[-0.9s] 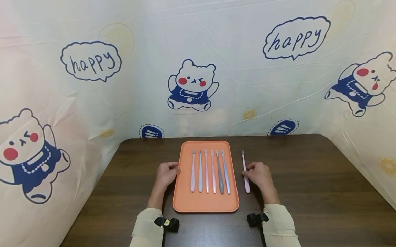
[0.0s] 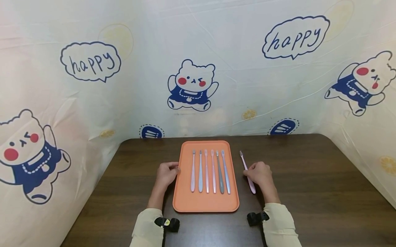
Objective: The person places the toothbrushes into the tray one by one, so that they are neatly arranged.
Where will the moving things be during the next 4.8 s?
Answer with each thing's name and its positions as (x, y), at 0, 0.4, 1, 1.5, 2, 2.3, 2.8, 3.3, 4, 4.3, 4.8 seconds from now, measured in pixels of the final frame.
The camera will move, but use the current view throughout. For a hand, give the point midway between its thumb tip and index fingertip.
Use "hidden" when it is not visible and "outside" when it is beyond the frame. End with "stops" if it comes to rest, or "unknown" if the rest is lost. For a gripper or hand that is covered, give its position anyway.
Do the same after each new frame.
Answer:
pink toothbrush: (247, 172) (247, 174) (245, 174) (243, 171) (239, 170) (236, 169) (234, 169) stops
right hand: (241, 175) (242, 177) (239, 176) (236, 173) (232, 171) (230, 171) (228, 171) stops

